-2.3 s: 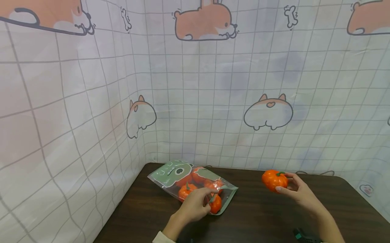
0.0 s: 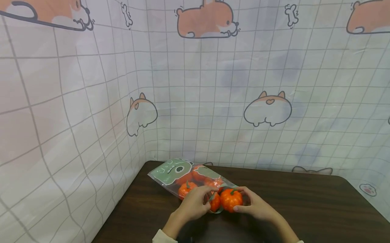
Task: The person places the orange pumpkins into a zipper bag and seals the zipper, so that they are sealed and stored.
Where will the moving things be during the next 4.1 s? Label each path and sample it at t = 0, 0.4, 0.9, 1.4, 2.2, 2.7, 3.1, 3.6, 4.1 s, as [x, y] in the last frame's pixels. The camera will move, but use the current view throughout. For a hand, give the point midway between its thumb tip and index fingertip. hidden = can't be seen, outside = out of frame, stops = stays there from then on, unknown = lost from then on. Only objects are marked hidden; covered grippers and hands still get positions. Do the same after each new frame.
clear zipper bag with green cartoon print: [192, 182] [192, 182] [191, 182] [191, 182] [190, 182] [189, 184] [187, 185] [185, 185] [184, 186]
small orange pumpkin: [231, 200] [229, 199] [229, 196] [229, 193] [229, 192] [228, 191] [228, 190] [227, 190] [216, 184]
right hand: [232, 194] [230, 194] [230, 191] [229, 189] [228, 189] [226, 187] [224, 187] [225, 186] [221, 183]

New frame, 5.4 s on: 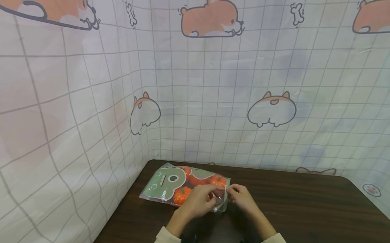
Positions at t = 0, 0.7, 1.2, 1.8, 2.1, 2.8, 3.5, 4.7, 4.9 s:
small orange pumpkin: [219, 182] [223, 185] [223, 184] [224, 184] [224, 184] [225, 184] [225, 184] [226, 187] [227, 187]
left hand: [218, 191] [213, 200] [218, 201] [219, 202] [221, 201] [221, 204] [221, 203] [220, 200] [219, 199]
right hand: [225, 187] [231, 186] [235, 189] [230, 208] [228, 205] [230, 202] stops

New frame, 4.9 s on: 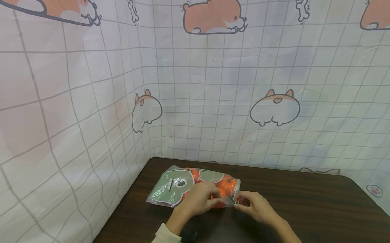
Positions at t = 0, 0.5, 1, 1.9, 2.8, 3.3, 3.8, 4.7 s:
clear zipper bag with green cartoon print: [194, 187] [196, 188] [197, 189] [199, 189] [201, 188] stops
small orange pumpkin: [228, 186] [230, 188] [232, 189] [235, 191] [237, 192] [237, 191] [238, 190] [240, 189]
left hand: [220, 198] [218, 196] [217, 194] [214, 191] [211, 188] [210, 187] [210, 186] [209, 183]
right hand: [233, 202] [235, 201] [236, 200] [238, 200] [239, 198] [240, 197] [241, 195] [243, 193]

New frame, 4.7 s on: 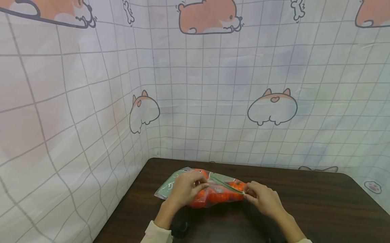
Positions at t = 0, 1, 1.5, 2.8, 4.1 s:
left hand: [207, 183] [213, 192] [211, 187] [198, 177] [204, 177]
right hand: [241, 192] [243, 194] [244, 194] [252, 192] [250, 189]

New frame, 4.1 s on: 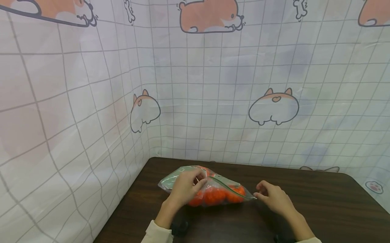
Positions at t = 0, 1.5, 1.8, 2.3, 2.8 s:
clear zipper bag with green cartoon print: [205, 186] [213, 191] [215, 192] [219, 194] [223, 195]
small orange pumpkin: [236, 193] [240, 184] [240, 184] [241, 185] [244, 185]
left hand: [205, 179] [237, 207] [236, 208] [223, 200] [210, 193]
right hand: [252, 190] [249, 190] [250, 194] [255, 196] [258, 195]

